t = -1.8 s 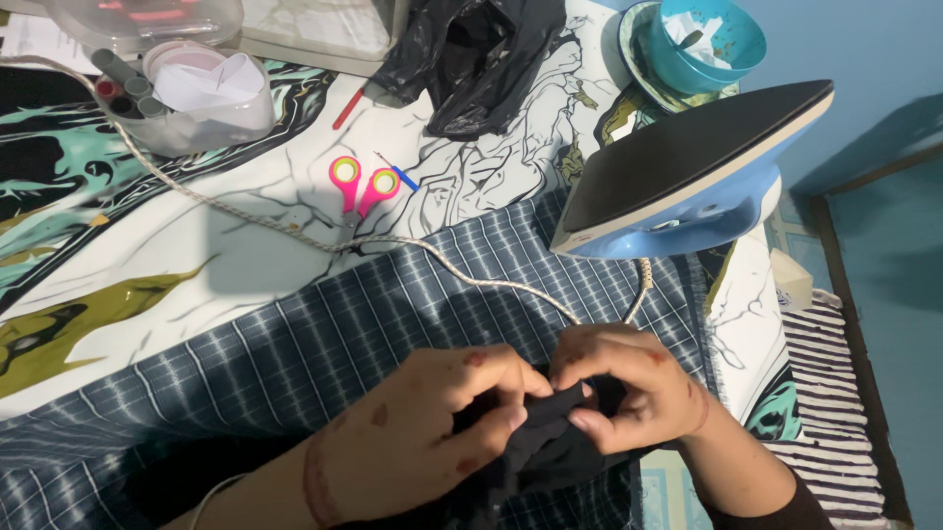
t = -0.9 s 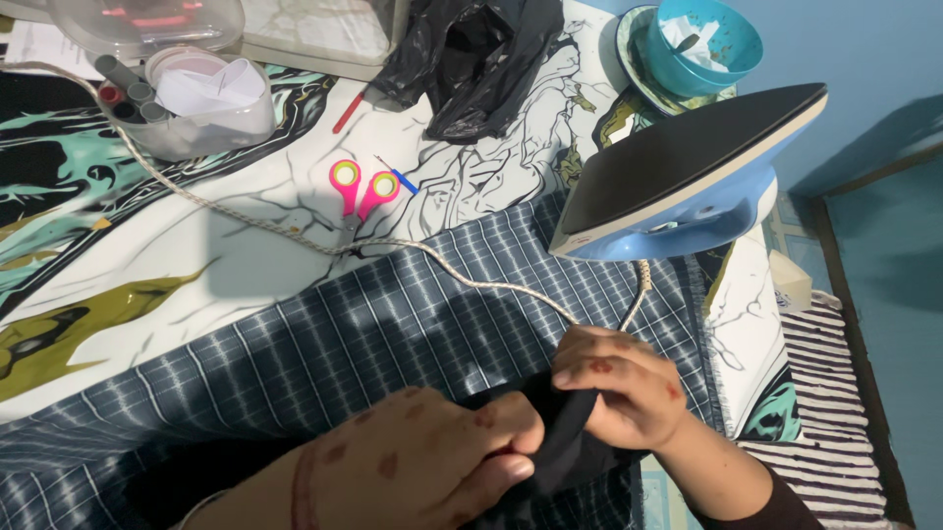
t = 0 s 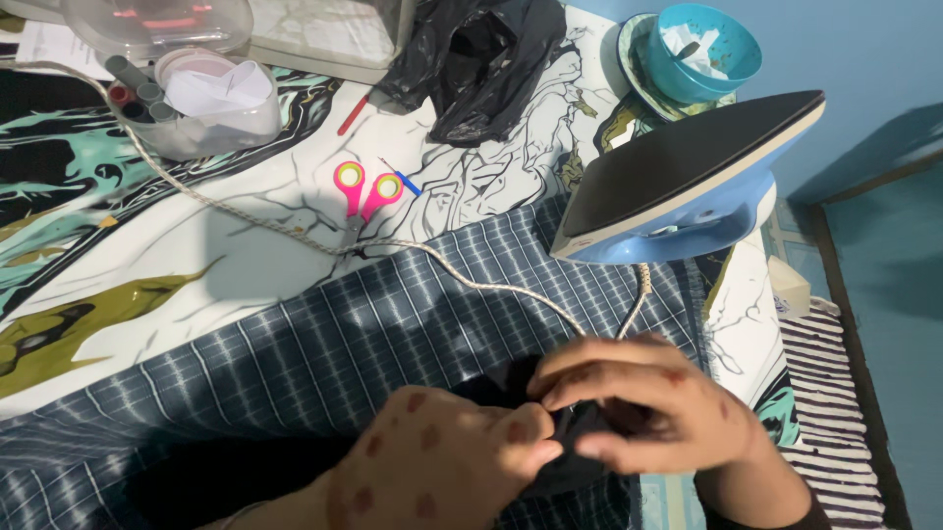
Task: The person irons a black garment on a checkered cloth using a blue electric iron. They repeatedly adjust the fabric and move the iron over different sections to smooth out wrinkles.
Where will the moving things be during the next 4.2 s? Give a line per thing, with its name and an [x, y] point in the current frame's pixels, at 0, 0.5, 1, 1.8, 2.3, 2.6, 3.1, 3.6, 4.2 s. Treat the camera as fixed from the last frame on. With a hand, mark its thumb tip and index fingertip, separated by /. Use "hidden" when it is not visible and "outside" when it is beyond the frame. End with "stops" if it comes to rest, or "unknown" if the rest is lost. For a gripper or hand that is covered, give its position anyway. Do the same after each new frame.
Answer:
black garment: [560, 471] [554, 463] [525, 449] [483, 438] [483, 437] [484, 437] [489, 446] [487, 451] [520, 516]
left hand: [558, 460]/[517, 446] [542, 470]/[516, 455] [506, 411]/[488, 413] [478, 383]/[465, 368] [492, 363]/[471, 351] [474, 361]/[489, 305] [546, 352]/[539, 329] [519, 341]/[516, 319] [506, 517]/[504, 439]
right hand: [589, 442]/[564, 407] [607, 438]/[573, 403] [597, 390]/[597, 381] [581, 352]/[581, 334] [610, 343]/[607, 317] [604, 331]/[603, 282] [554, 362]/[546, 349] [561, 371]/[561, 356] [576, 405]/[579, 391]

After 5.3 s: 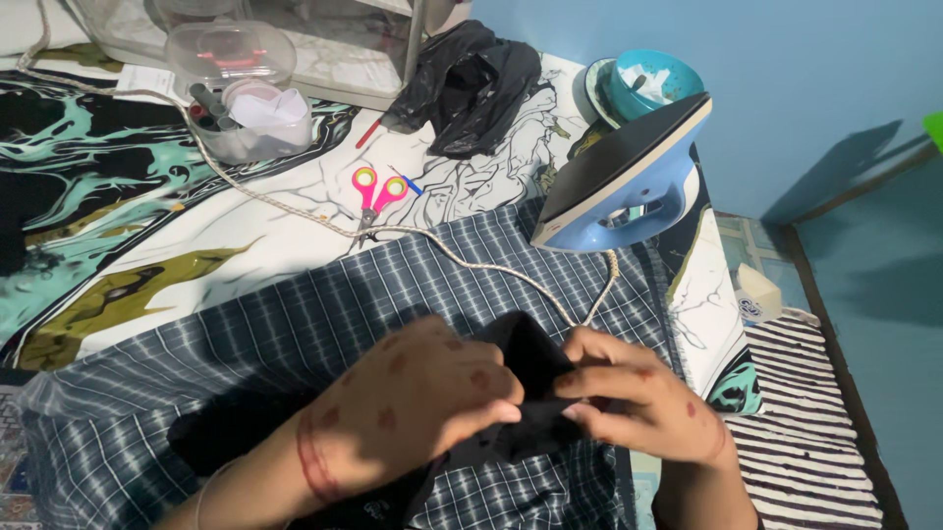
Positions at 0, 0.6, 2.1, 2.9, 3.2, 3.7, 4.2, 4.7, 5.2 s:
black garment: [508, 439] [539, 369] [533, 410] [549, 427] [535, 408] [543, 410] [549, 410] [550, 413] [553, 423]
left hand: [513, 417]/[504, 408] [582, 461]/[565, 457] [527, 388]/[534, 351] [547, 402]/[540, 387] [538, 455]/[522, 404] [529, 387]/[537, 346] [533, 397]/[545, 356] [550, 385]/[532, 369] [547, 404]/[522, 400]
right hand: [572, 420]/[565, 398] [633, 449]/[604, 409] [603, 363]/[625, 338] [584, 407]/[588, 353] [634, 391]/[636, 378] [601, 376]/[616, 347] [610, 355]/[625, 333] [596, 366]/[618, 333] [596, 385]/[605, 364]

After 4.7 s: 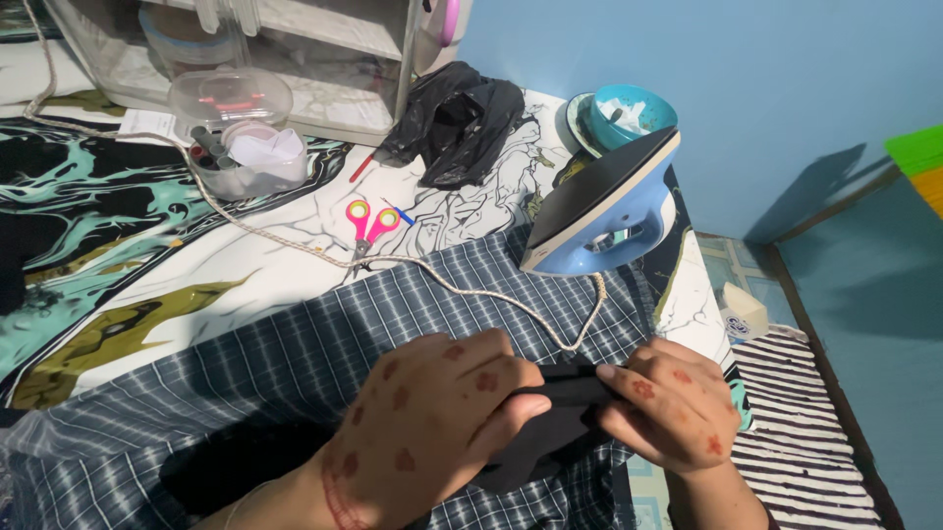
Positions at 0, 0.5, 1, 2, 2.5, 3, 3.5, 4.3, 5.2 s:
black garment: [542, 439] [546, 448] [537, 463] [501, 434] [463, 411] [469, 399] [466, 398] [481, 421] [474, 427]
blue electric iron: [604, 212] [604, 212] [604, 212] [604, 212] [604, 212] [604, 212] [604, 212] [604, 212] [556, 264]
left hand: [540, 410]/[523, 396] [539, 430]/[515, 426] [543, 443]/[520, 430] [491, 395]/[479, 390] [451, 323]/[442, 324] [450, 335]/[440, 323] [447, 322]/[437, 311] [472, 343]/[470, 340] [463, 371]/[472, 327]
right hand: [586, 391]/[605, 358] [587, 410]/[594, 389] [586, 431]/[586, 411] [574, 387]/[578, 398] [516, 336]/[510, 327] [507, 338]/[501, 311] [505, 330]/[507, 306] [682, 321]/[703, 324] [583, 262]/[588, 234]

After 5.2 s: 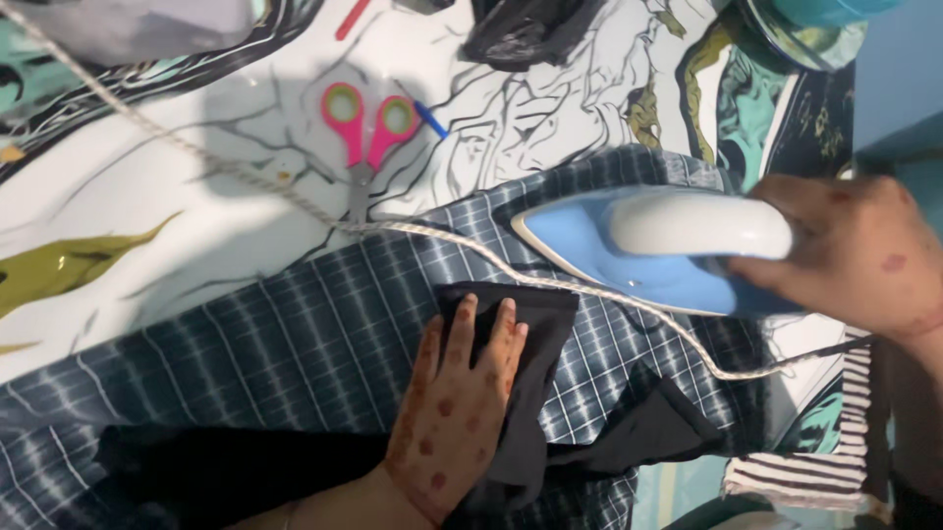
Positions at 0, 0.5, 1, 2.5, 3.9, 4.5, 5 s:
black garment: [501, 464] [503, 465] [493, 471] [446, 455] [442, 471] stops
blue electric iron: [670, 250] [661, 271] [641, 271] [631, 272] [532, 268] [527, 275] [529, 280]
white braided iron cord: [442, 236] [442, 236] [442, 236] [442, 236] [442, 236] [442, 236] [368, 315]
left hand: [497, 384]/[519, 320] [493, 377]/[497, 337] [483, 383]/[484, 322] [462, 358]/[452, 300] [388, 359]/[374, 348] [425, 395]/[424, 377] [362, 318]/[367, 303]
right hand: [713, 257]/[736, 212] [724, 291]/[717, 242] [696, 272]/[702, 235] [656, 293]/[697, 236] [569, 301]/[603, 228] [550, 305]/[596, 228] [546, 303]/[595, 233]

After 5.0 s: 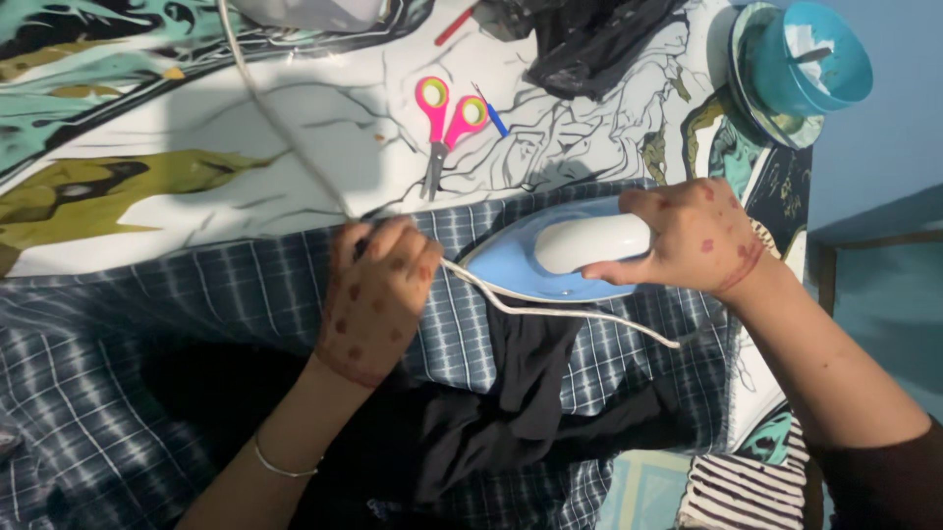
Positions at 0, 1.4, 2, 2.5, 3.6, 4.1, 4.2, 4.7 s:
black garment: [449, 427] [449, 427] [449, 427] [449, 427] [549, 442] [600, 452] [601, 451] [580, 460]
blue electric iron: [575, 250] [684, 244] [799, 235] [800, 239] [796, 222] stops
white braided iron cord: [435, 261] [465, 337] [516, 310] [539, 206] [502, 209] stops
left hand: [431, 261]/[439, 247] [513, 331]/[510, 305] [536, 327]/[520, 320] [517, 234]/[528, 213] [598, 468]/[615, 424] [613, 447]/[628, 438] [606, 440]/[613, 433] [617, 463]/[609, 440]
right hand: [585, 272]/[631, 222] [713, 246]/[752, 235] [829, 277]/[818, 265] [769, 319]/[806, 295] [604, 464]/[599, 449] [658, 494]/[653, 482] [668, 492]/[662, 482] [697, 481]/[702, 465]

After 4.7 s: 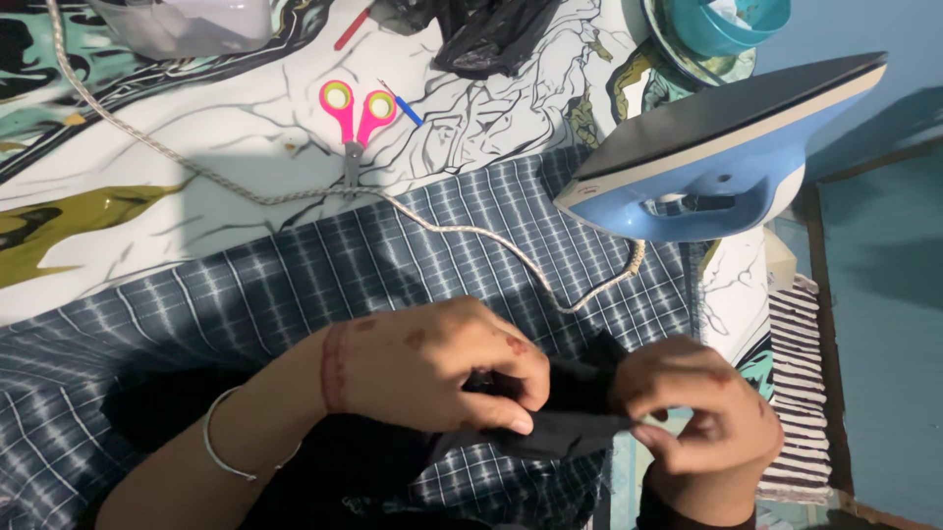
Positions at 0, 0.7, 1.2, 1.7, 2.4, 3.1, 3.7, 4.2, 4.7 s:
black garment: [538, 434] [490, 411] [456, 412] [442, 421] [463, 426] [486, 424] [494, 419] [487, 415] [487, 410]
blue electric iron: [715, 159] [715, 159] [715, 159] [715, 159] [715, 159] [703, 166] [723, 138] [556, 224] [517, 228]
left hand: [521, 430]/[516, 409] [484, 382]/[466, 372] [452, 333]/[425, 327] [432, 311]/[441, 276] [462, 291]/[476, 263] [476, 339]/[494, 277] [459, 329]/[471, 268] [452, 344]/[485, 285] [444, 361]/[452, 292]
right hand: [638, 433]/[639, 416] [588, 377]/[594, 361] [540, 308]/[537, 283] [508, 292]/[500, 276] [522, 286]/[540, 283] [703, 225]/[719, 192] [770, 184]/[772, 173] [619, 230]/[624, 181] [586, 240]/[589, 203]

